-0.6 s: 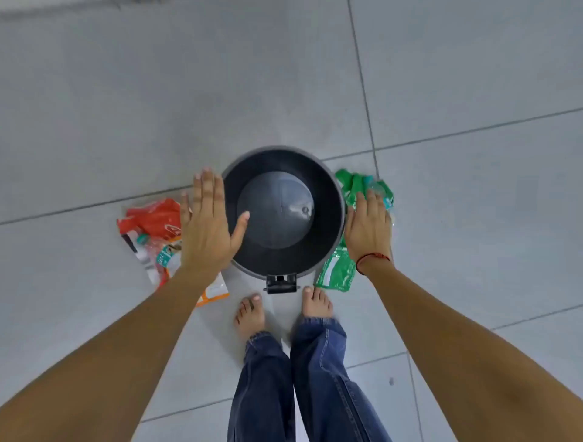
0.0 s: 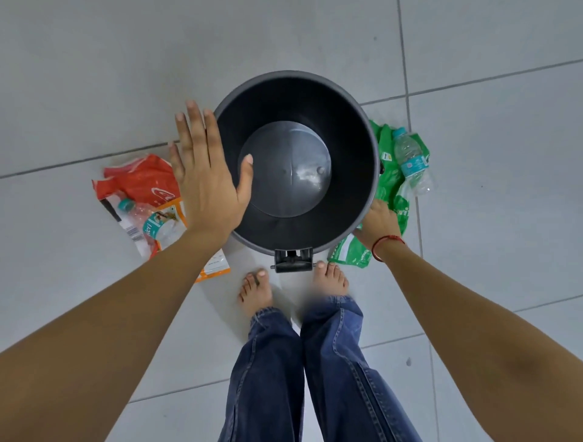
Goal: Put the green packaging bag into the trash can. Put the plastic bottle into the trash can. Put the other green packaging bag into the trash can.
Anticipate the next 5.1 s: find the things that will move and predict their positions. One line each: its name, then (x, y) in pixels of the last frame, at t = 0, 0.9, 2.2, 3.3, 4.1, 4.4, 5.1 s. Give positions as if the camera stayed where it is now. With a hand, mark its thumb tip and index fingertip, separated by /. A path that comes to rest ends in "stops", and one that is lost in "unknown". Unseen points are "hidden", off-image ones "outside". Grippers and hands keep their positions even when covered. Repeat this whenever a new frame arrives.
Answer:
small green packet: (352, 248) (330, 165) (279, 171) (279, 171) hidden hidden hidden
clear plastic bottle with teal cap: (412, 161) hidden (326, 138) (296, 173) hidden hidden hidden
large green Sprite bag: (392, 175) (392, 175) (392, 175) (429, 143) (278, 151) (282, 162) (271, 156)
right hand: (352, 225)/(359, 205) (335, 140)/(344, 135) (308, 155)/(345, 117) (507, 145)/(528, 113) (313, 178)/(308, 159) (310, 170)/(312, 151) (276, 171)/(282, 139)

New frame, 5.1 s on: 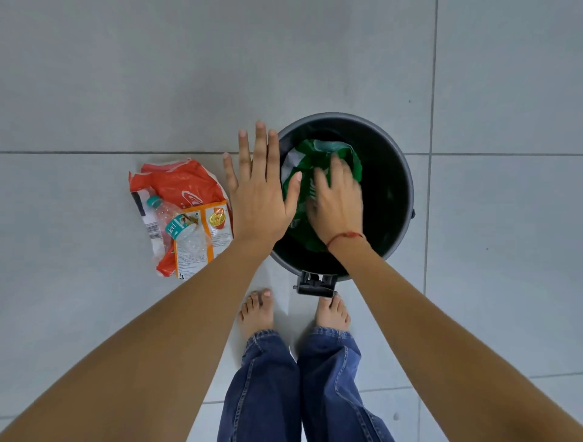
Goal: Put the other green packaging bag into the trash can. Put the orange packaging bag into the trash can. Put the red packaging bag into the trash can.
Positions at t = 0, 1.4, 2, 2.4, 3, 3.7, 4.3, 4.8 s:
large green Sprite bag: (314, 182) (323, 194) (323, 194) (323, 194) (323, 194) (323, 194) (323, 194) hidden
clear plastic bottle with teal cap: (178, 224) (154, 193) (315, 198) (315, 198) hidden hidden hidden hidden
orange snack packet: (206, 239) (206, 239) (208, 239) (215, 239) (312, 196) (312, 204) stops
red Coca-Cola bag: (176, 194) (176, 194) (176, 194) (176, 194) (176, 194) (179, 211) (228, 199) (300, 183)
left hand: (295, 170)/(267, 133) (178, 198)/(134, 194) (219, 228)/(170, 227) (192, 232)/(185, 233) (319, 218)/(320, 180) (262, 285)/(254, 266) unknown
right hand: (311, 197)/(323, 169) (367, 165)/(400, 131) (383, 161)/(402, 128) (378, 159)/(403, 129) (379, 161)/(402, 131) (376, 159)/(404, 129) (376, 161)/(403, 129) (390, 156)/(399, 129)

